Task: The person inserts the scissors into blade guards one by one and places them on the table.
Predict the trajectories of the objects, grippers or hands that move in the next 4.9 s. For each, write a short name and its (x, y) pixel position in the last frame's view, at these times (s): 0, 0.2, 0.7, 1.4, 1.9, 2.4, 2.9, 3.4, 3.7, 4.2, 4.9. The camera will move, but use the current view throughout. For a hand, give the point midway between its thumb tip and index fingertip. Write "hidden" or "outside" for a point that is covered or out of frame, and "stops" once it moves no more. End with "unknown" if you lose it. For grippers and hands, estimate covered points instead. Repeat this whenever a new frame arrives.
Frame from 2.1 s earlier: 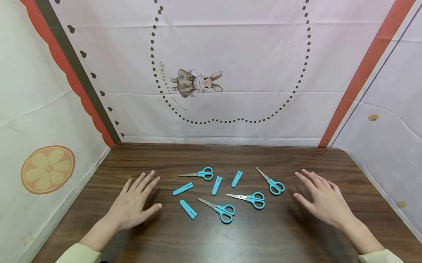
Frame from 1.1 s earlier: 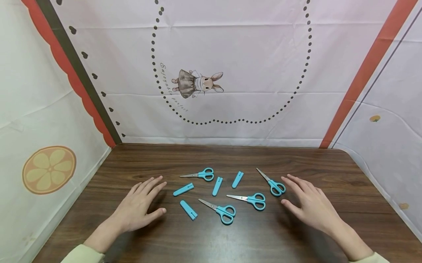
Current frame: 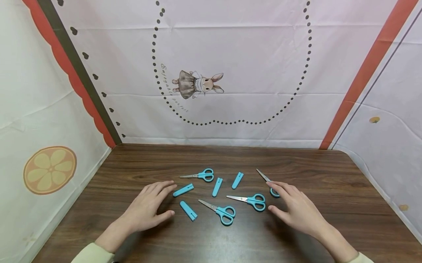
left hand: (172, 199) (174, 200) (177, 203) (181, 203) (183, 206) (184, 209) stops
right hand: (266, 196) (263, 197) (256, 199) (244, 201) (238, 205) (230, 209) (226, 211) (223, 213) (221, 215) stops

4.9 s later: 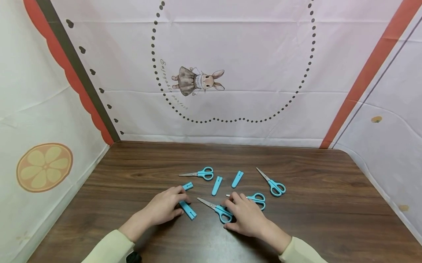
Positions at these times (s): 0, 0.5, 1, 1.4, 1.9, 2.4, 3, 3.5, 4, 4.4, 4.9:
blue-handled scissors: (218, 209) (218, 208) (220, 208) (222, 209) (223, 209) (224, 207) (225, 206) (227, 204) (233, 202) stops
blue blade guard: (188, 210) (187, 209) (187, 209) (187, 209) (186, 208) (186, 207) (185, 205) (185, 203) (187, 200) (189, 197) (192, 198)
left hand: (184, 209) (183, 209) (182, 210) (180, 211) (181, 210) (181, 208) (180, 207) (180, 206) (182, 203) (184, 200) (187, 201)
right hand: (220, 217) (220, 217) (221, 217) (223, 218) (224, 217) (227, 215) (227, 212) (230, 211) (236, 208) stops

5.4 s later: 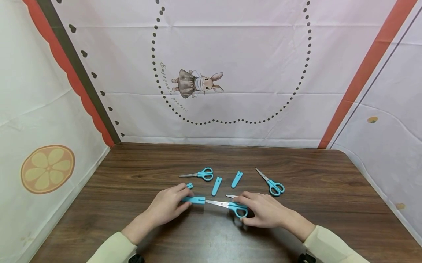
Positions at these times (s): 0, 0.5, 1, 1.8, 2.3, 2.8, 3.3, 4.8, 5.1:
blue blade guard: (194, 199) (196, 200) (198, 201) (201, 202) (203, 202) stops
left hand: (190, 202) (191, 203) (193, 203) (195, 204) (196, 204) stops

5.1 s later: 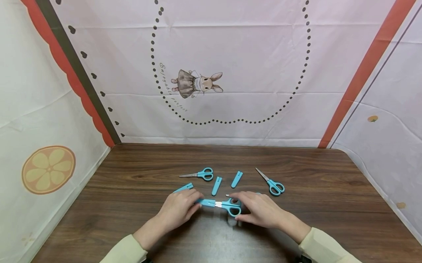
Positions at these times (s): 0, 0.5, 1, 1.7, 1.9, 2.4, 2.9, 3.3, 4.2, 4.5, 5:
blue-handled scissors: (224, 205) (224, 206) (224, 206) (223, 206) (222, 205) (222, 206) (220, 208) (217, 209) (209, 210) (207, 210) (205, 209)
blue blade guard: (205, 202) (205, 204) (206, 203) (209, 204) (211, 204) (210, 205) (208, 207) (205, 208) (198, 210) (196, 210) (194, 210)
left hand: (199, 203) (200, 205) (202, 204) (205, 203) (206, 204) (206, 205) (204, 209) (200, 210) (189, 212) (186, 212) (183, 211)
right hand: (229, 208) (230, 209) (229, 209) (229, 209) (228, 209) (227, 210) (226, 211) (223, 211) (215, 211) (213, 210) (211, 211)

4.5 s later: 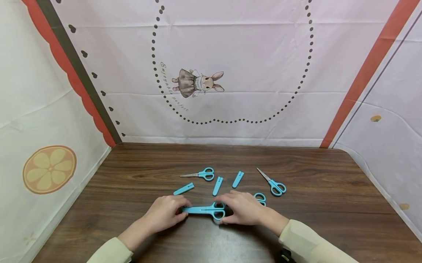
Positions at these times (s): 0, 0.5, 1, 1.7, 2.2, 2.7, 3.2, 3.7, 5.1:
blue-handled scissors: (208, 210) (206, 210) (203, 209) (200, 209) stops
blue blade guard: (196, 210) (194, 210) (192, 209) (189, 209) stops
left hand: (187, 212) (184, 212) (182, 211) (178, 211) (176, 211) (176, 210) (176, 210) (176, 210) (173, 200)
right hand: (214, 211) (212, 212) (209, 210) (206, 211) (204, 210) (204, 210) (204, 210) (204, 210) (206, 197)

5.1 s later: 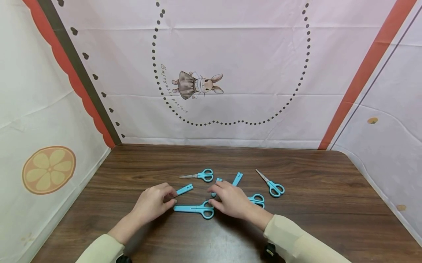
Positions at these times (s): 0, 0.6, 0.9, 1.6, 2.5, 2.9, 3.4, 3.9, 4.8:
right hand: (205, 198) (203, 188) (202, 183) (203, 174) stops

